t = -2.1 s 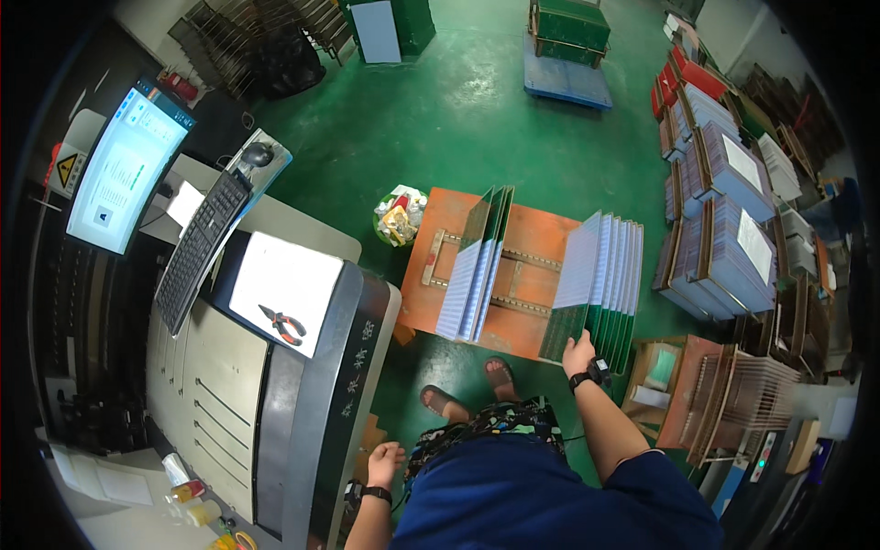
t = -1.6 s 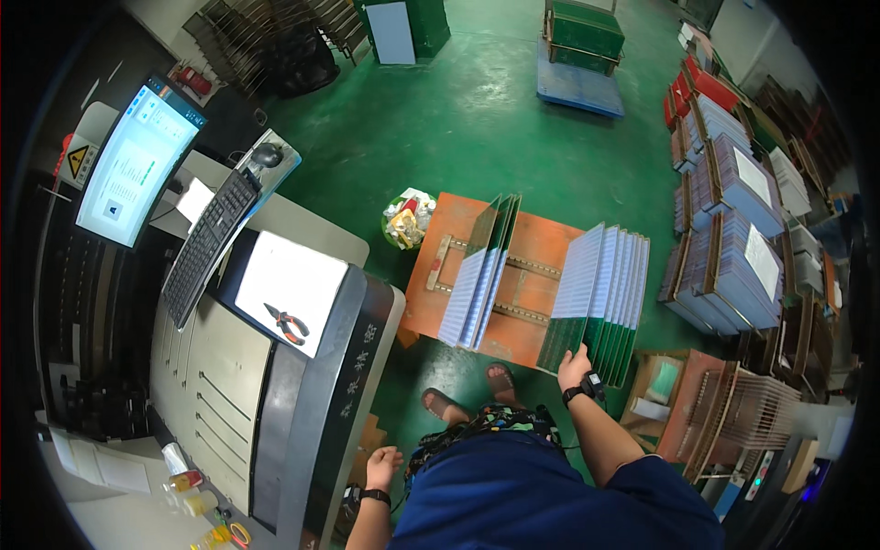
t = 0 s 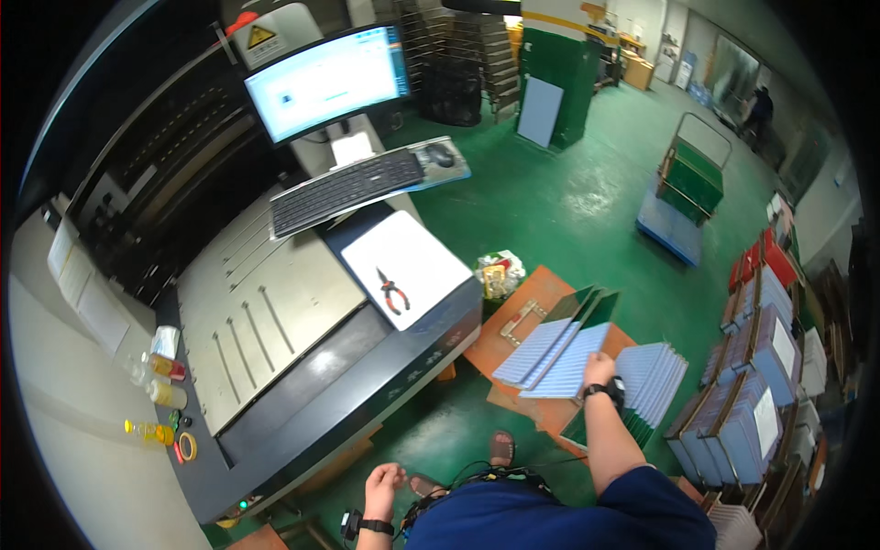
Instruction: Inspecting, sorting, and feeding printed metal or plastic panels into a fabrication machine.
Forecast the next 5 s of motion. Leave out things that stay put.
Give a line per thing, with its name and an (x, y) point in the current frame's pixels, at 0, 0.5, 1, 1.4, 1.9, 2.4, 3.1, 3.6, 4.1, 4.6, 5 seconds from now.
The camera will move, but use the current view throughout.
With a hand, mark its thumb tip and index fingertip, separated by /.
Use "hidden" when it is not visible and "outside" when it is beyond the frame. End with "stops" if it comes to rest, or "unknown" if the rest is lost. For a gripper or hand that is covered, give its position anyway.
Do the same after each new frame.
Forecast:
green and white printed circuit panel: (577, 349) (498, 299) (248, 393) (215, 378) (213, 363) (189, 299) (199, 305) (200, 303) (194, 296) stops
left hand: (392, 470)/(397, 470) (302, 450)/(308, 446) (233, 438)/(238, 424) (203, 432)/(208, 418) (203, 397)/(207, 376) (236, 429)/(239, 426) (259, 449)/(258, 448) (259, 454)/(259, 453) (257, 451)/(257, 450) stops
right hand: (592, 354)/(591, 359) (570, 365)/(560, 358) (342, 394)/(336, 396) (316, 349)/(306, 364) (276, 419)/(271, 441) (236, 291)/(237, 293) (234, 298)/(234, 301) (244, 322)/(244, 312) (240, 323)/(238, 312) (241, 321)/(240, 308) (252, 336)/(251, 328)

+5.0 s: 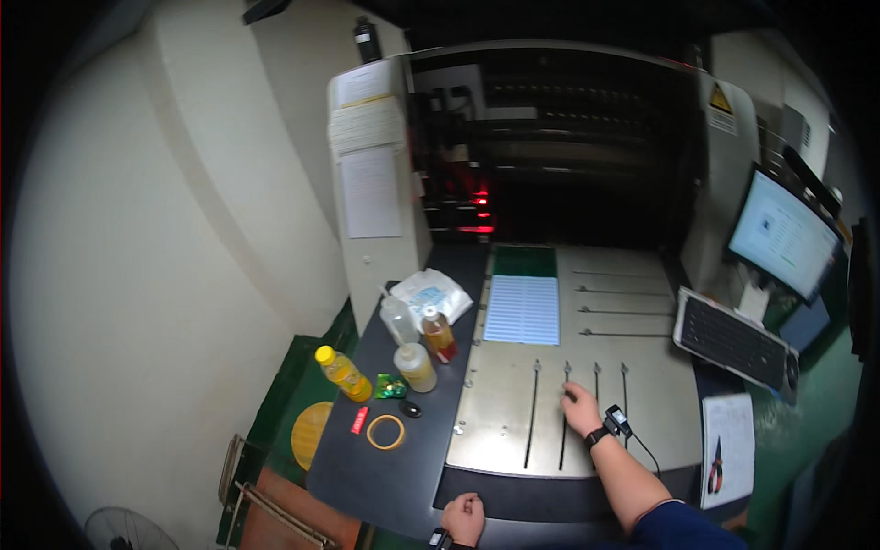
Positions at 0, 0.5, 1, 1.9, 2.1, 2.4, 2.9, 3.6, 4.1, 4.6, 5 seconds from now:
left hand: (478, 500)/(476, 499) (498, 505)/(499, 501) outside outside outside outside outside unknown
right hand: (568, 400)/(569, 387) (604, 540)/(602, 529) outside outside outside unknown

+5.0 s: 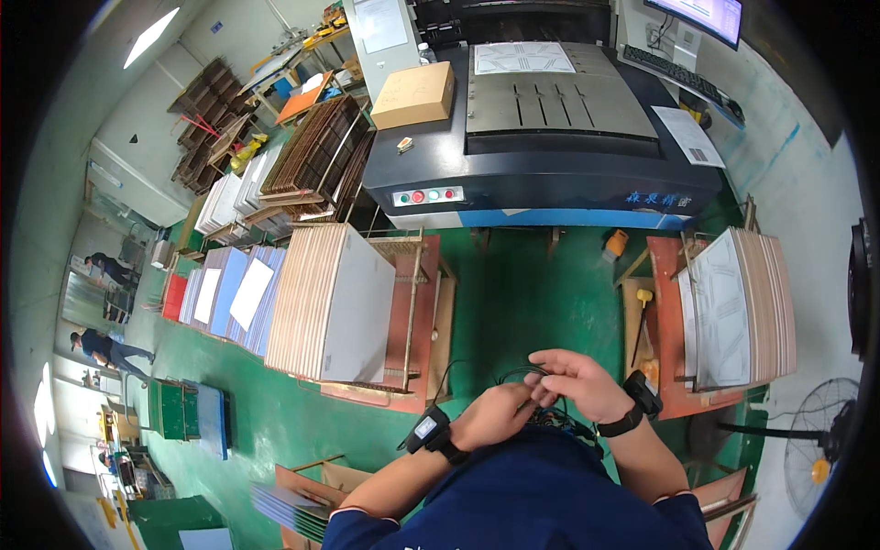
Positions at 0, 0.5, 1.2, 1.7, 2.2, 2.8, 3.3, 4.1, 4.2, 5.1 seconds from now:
left hand: (537, 408)/(540, 400) (561, 299)/(569, 285) (626, 400)/(655, 364) (593, 397)/(590, 398) (593, 346)/(604, 341) (635, 294)/(635, 285) (647, 281)/(638, 282) (619, 263)/(619, 266) (619, 264)/(618, 267) (633, 281)/(631, 289)
right hand: (547, 383)/(532, 362) (548, 399)/(533, 373) (772, 179)/(745, 136) (703, 280)/(695, 277) (583, 372)/(579, 351) (627, 285)/(627, 265) (622, 284)/(638, 249) (604, 267)/(641, 241) (604, 266)/(643, 241) (640, 263)/(649, 254)

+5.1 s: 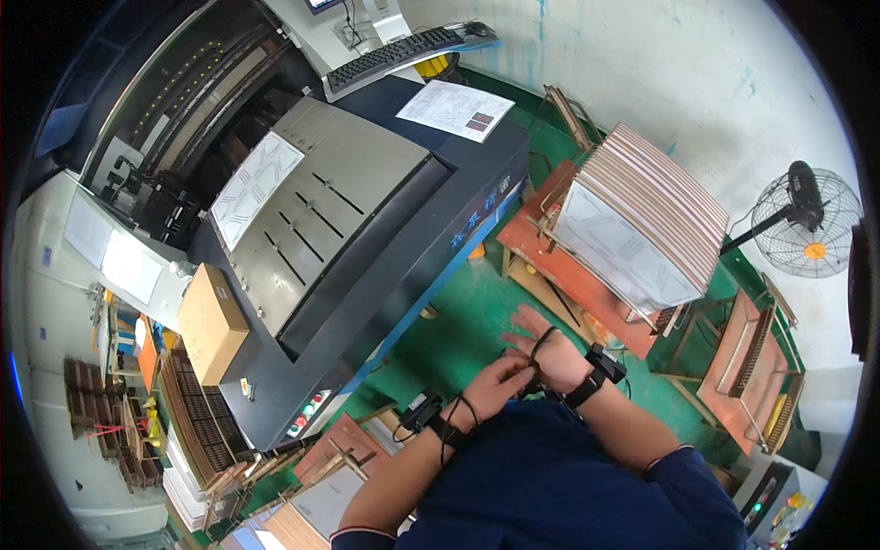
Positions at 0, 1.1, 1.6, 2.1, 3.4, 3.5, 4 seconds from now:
left hand: (530, 374)/(534, 373) (522, 385)/(522, 383) (515, 373)/(518, 374) (508, 366)/(514, 358) (542, 405)/(553, 390) (544, 404)/(555, 394) (525, 376)/(524, 377)
right hand: (521, 342)/(521, 309) (508, 363)/(490, 355) (560, 348)/(549, 347) (551, 352)/(542, 350) (585, 409)/(578, 422) (587, 409)/(581, 421) (561, 390)/(558, 394)

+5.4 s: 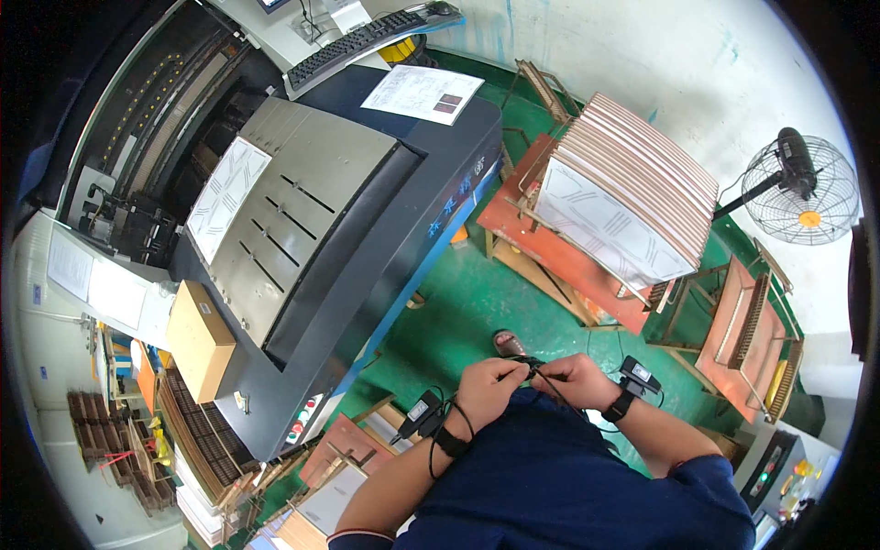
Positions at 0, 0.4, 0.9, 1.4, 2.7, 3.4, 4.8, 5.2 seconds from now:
right hand: (539, 386)/(536, 387) (545, 388)/(541, 384) (532, 390)/(537, 384) (540, 392)/(549, 389) (558, 381)/(555, 388) (570, 376)/(570, 383) (555, 386)/(553, 391) (545, 383)/(548, 389)

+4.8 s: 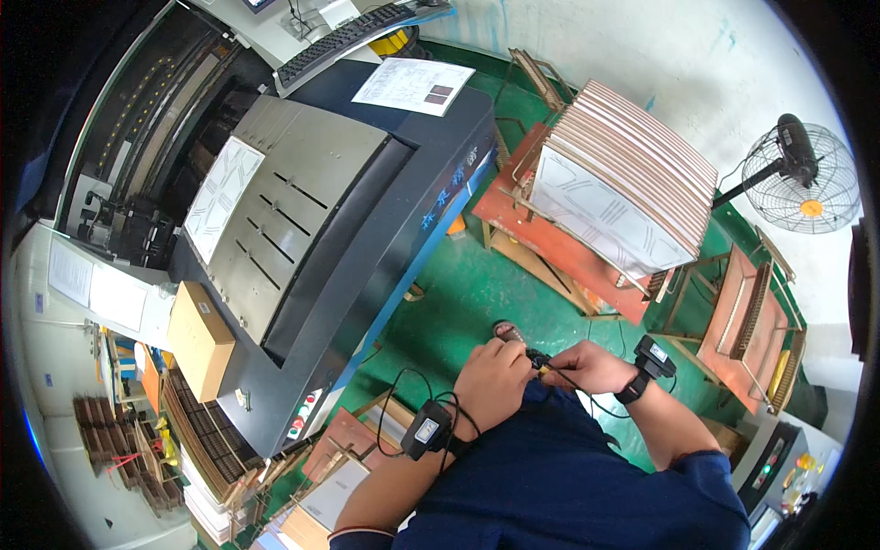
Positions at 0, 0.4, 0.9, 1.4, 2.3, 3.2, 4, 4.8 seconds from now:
left hand: (531, 375)/(524, 370) (524, 373)/(516, 367) (527, 376)/(519, 372) (521, 365)/(511, 359) (512, 352)/(519, 368) (497, 336)/(508, 332) (526, 345)/(523, 311) (518, 333)/(493, 310)
right hand: (549, 379)/(547, 384) (539, 376)/(542, 382) (540, 375)/(544, 381) (540, 362)/(541, 375) (545, 359)/(540, 367) (511, 385)/(490, 387) (511, 336)/(487, 322) (494, 317)/(485, 274)

